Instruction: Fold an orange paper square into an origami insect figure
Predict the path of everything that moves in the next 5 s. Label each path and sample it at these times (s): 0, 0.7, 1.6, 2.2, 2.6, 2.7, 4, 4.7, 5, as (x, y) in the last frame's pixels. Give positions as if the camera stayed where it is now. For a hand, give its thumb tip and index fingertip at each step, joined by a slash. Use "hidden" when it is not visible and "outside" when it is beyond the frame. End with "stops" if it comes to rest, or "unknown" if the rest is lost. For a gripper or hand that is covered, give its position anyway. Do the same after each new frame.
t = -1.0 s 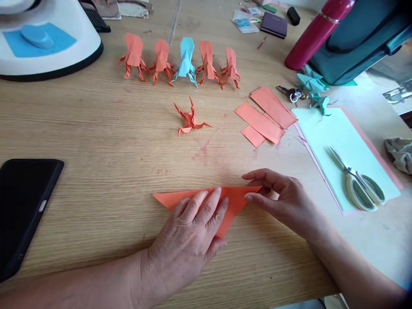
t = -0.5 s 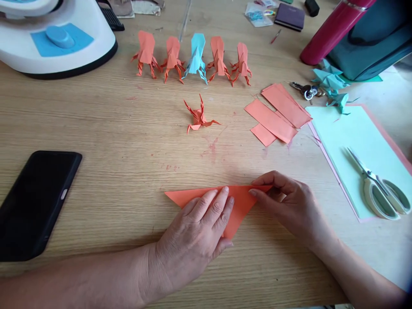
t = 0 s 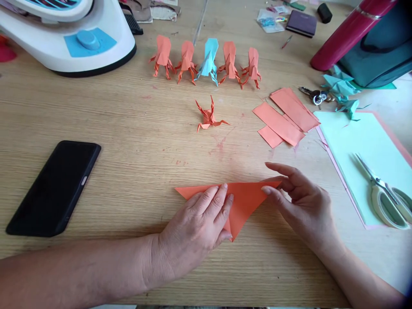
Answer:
left hand: (230, 232)/(230, 197) (208, 198)/(222, 189) (210, 200)/(222, 190) (214, 200)/(224, 193) (216, 202)/(226, 196) (216, 202)/(226, 196) (220, 205)/(233, 198) (217, 206)/(233, 202) (217, 205)/(235, 202)
right hand: (261, 186)/(265, 165) (253, 194)/(250, 186) (257, 212)/(237, 205) (255, 215)/(236, 210) (253, 219)/(235, 214) (253, 219)/(235, 214) (249, 231)/(236, 213) (255, 235)/(239, 234) (255, 237)/(239, 233)

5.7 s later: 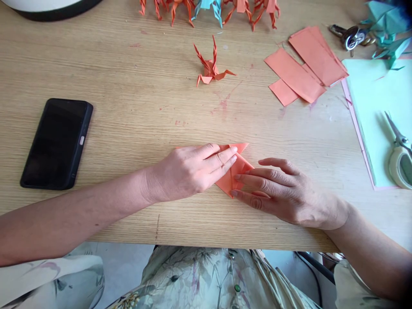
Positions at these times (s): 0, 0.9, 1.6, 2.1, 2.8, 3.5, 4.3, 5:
left hand: (218, 166)/(237, 163) (219, 172)/(237, 164) (218, 176)/(237, 162) (217, 175)/(237, 160) (218, 172)/(237, 158) (233, 178)/(236, 162) stops
right hand: (255, 196)/(236, 196) (251, 200)/(235, 194) (253, 199)/(233, 193) (254, 199)/(233, 193) (253, 199)/(234, 192) (284, 179)/(261, 173) (253, 164)/(233, 154) (252, 165)/(234, 155)

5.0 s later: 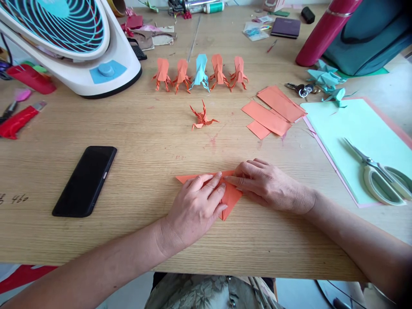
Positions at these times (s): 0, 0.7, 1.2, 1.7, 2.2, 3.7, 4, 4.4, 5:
left hand: (226, 201)/(225, 185) (224, 200)/(225, 186) (224, 200)/(226, 185) (225, 205)/(224, 187) (224, 209)/(223, 193) (215, 217)/(225, 204) (214, 218)/(227, 206) (215, 221)/(227, 205) (218, 220)/(226, 205)
right hand: (239, 188)/(224, 181) (253, 193)/(236, 191) (263, 201)/(251, 202) (244, 204)/(229, 189) (244, 206)/(225, 193) (249, 218)/(228, 214) (252, 220)/(229, 213) (250, 220)/(229, 213) (231, 196)/(220, 179)

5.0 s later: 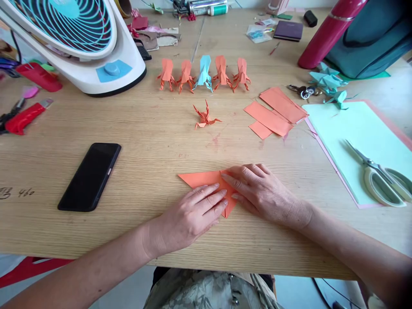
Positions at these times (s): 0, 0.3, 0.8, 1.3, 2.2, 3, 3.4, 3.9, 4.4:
left hand: (220, 217)/(227, 202) (218, 218)/(227, 203) (218, 218)/(228, 203) (217, 218)/(229, 201) (218, 175)/(203, 172) (215, 176)/(209, 174) (206, 170)/(205, 172) (213, 180)/(223, 177) (215, 191)/(225, 187)
right hand: (233, 193)/(222, 177) (241, 191)/(224, 178) (263, 201)/(242, 194) (231, 189)/(219, 182) (228, 192)/(218, 182) (241, 190)/(224, 189) (240, 189)/(227, 190) (241, 190)/(223, 188) (242, 190)/(221, 183)

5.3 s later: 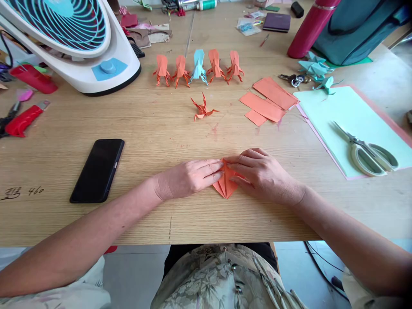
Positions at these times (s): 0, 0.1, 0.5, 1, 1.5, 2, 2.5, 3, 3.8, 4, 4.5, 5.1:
left hand: (214, 177)/(224, 176) (214, 178)/(223, 176) (214, 178)/(225, 175) (213, 179)/(226, 176) (214, 179)/(228, 177) (213, 179)/(229, 176) (212, 179)/(231, 175) (213, 178)/(226, 176) (209, 183)/(227, 175) (206, 183)/(227, 176) (207, 185)/(227, 175) (210, 187)/(229, 179)
right hand: (232, 177)/(225, 169) (231, 178)/(223, 168) (236, 176)/(222, 167) (240, 184)/(224, 187) (242, 184)/(227, 188) (242, 185)/(229, 186) (241, 187)/(232, 189) (245, 192)/(234, 193) (246, 197)/(228, 194) (246, 196)/(229, 195) (247, 194)/(234, 193) (248, 192)/(235, 190)

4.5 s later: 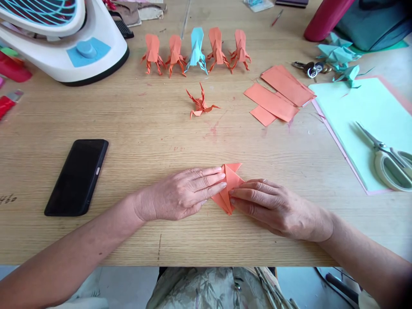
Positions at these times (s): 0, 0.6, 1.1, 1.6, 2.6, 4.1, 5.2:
left hand: (203, 197)/(227, 187) (207, 199)/(229, 192) (209, 203)/(228, 195) (209, 206)/(226, 199) (207, 204)/(226, 201) (211, 212)/(229, 209) (212, 216)/(228, 218)
right hand: (250, 211)/(235, 208) (251, 209)/(236, 205) (257, 196)/(240, 189) (259, 192)/(240, 186) (242, 194)/(243, 198) (246, 199)/(236, 200) (250, 202)/(237, 200)

